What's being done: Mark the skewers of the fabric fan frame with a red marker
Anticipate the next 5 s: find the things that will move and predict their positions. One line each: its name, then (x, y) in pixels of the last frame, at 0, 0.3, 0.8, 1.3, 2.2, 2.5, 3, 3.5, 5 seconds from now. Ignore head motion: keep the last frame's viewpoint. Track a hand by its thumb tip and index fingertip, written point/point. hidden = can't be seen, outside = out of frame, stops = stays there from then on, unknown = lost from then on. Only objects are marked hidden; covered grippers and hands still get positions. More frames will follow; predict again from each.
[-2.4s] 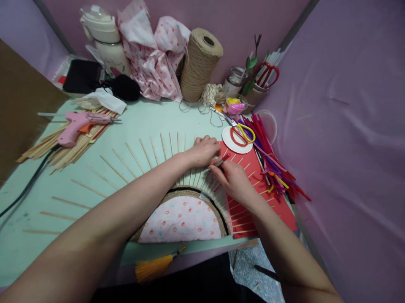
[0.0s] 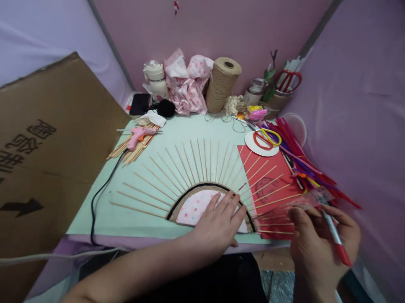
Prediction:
red marker pen: (333, 233) (319, 228) (295, 207) (288, 176) (266, 170) (262, 172) (247, 189) (244, 191) (251, 161)
clear plastic ruler: (294, 209) (286, 203) (270, 187) (260, 175) (246, 172) (243, 175) (238, 175) (236, 175) (232, 180)
left hand: (238, 245)/(244, 207) (239, 235)/(243, 206) (234, 229)/(236, 200) (227, 173)/(228, 164) (256, 158)/(262, 157) (255, 161)/(255, 162) (251, 161)/(250, 162) (246, 162)/(247, 162) (246, 161)/(245, 161)
right hand: (294, 205)/(324, 206) (281, 203)/(306, 201) (268, 191)/(289, 187) (269, 168)/(284, 166) (249, 166)/(259, 164) (246, 168)/(256, 165) (233, 190)/(239, 175) (233, 191)/(236, 176) (244, 160)/(239, 163)

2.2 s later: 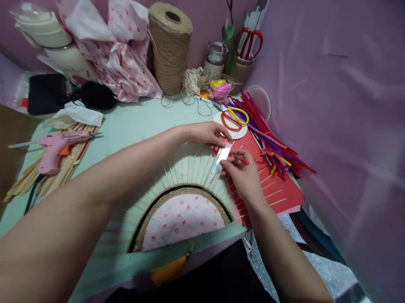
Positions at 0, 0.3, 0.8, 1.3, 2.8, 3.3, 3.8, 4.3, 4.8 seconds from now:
red marker pen: (239, 159) (235, 163) (224, 187) (220, 189) (223, 153) (219, 149) (215, 149) (215, 150) (213, 151)
clear plastic ruler: (219, 165) (216, 169) (212, 171) (209, 171) (207, 175) stops
left hand: (227, 147)/(233, 143) (226, 151)/(226, 150) (222, 150)/(221, 151) (218, 152)/(219, 152) (217, 151)/(216, 150) (214, 151)/(215, 150) stops
right hand: (221, 159)/(231, 153) (219, 162)/(228, 155) (209, 191)/(213, 173) (209, 192)/(209, 175) (214, 155)/(210, 157) (211, 153)/(212, 161) (207, 154)/(213, 164) (205, 155)/(212, 165) (205, 156)/(211, 165)

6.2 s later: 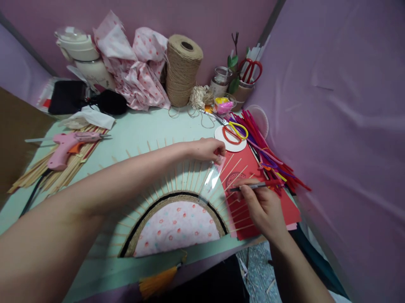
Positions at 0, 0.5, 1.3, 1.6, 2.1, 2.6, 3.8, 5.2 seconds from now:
red marker pen: (256, 185) (253, 195) (245, 193) (236, 187) (245, 192) (230, 168) (220, 166) (220, 167)
clear plastic ruler: (211, 181) (211, 185) (210, 187) stops
left hand: (220, 163)/(221, 157) (223, 168)/(227, 162) (223, 169)/(225, 164) stops
right hand: (242, 185)/(235, 187) (241, 194)/(233, 197) (234, 193)/(226, 196) (230, 186)/(223, 188) (232, 190)/(226, 184) (221, 171)/(219, 175) (212, 172)/(215, 178) (212, 172)/(215, 178)

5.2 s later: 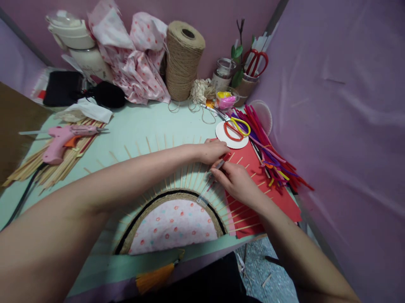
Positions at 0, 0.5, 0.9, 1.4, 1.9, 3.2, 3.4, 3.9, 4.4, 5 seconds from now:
red marker pen: (220, 164) (235, 167) (254, 228) (215, 228) (218, 226) (223, 221) (223, 221) (224, 221) (250, 177) (236, 168)
clear plastic ruler: (207, 186) (208, 185) (209, 184) (213, 186) (214, 186) (215, 186) (215, 186) (215, 186) (212, 186) (211, 188)
left hand: (220, 164)/(223, 161) (223, 165)/(224, 163) (224, 168)/(226, 162) (226, 168)/(228, 162) (229, 171)/(231, 165) (228, 172)/(228, 166) (229, 172)/(229, 166) (229, 172)/(229, 166) (229, 169)/(229, 166) (230, 168)/(228, 166)
right hand: (212, 170)/(214, 175) (223, 170)/(222, 173) (234, 216)/(232, 206) (203, 229)/(204, 212) (205, 223)/(208, 208) (217, 214)/(216, 200) (217, 213)/(215, 199) (218, 214)/(216, 200) (239, 175)/(231, 175) (224, 172)/(228, 179)

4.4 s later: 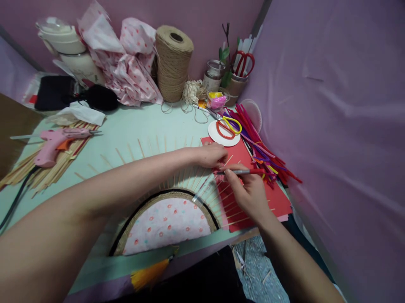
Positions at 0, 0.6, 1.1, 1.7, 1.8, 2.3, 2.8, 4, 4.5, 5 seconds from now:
red marker pen: (239, 172) (227, 164) (223, 164) stops
right hand: (228, 170)/(221, 170) (216, 168)/(219, 175) (213, 168)/(216, 173) stops

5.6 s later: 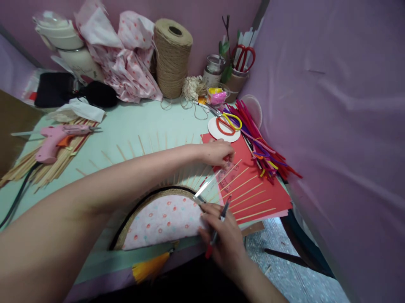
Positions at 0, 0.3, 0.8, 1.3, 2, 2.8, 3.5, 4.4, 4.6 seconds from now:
red marker pen: (217, 230) (210, 225) (211, 225) (211, 225) (260, 211) (234, 166) stops
right hand: (203, 229)/(200, 217) (189, 233)/(193, 216) (187, 235)/(196, 215) (189, 233)/(197, 214) (238, 203)/(231, 186) (221, 169)/(225, 179) (218, 169)/(222, 178) stops

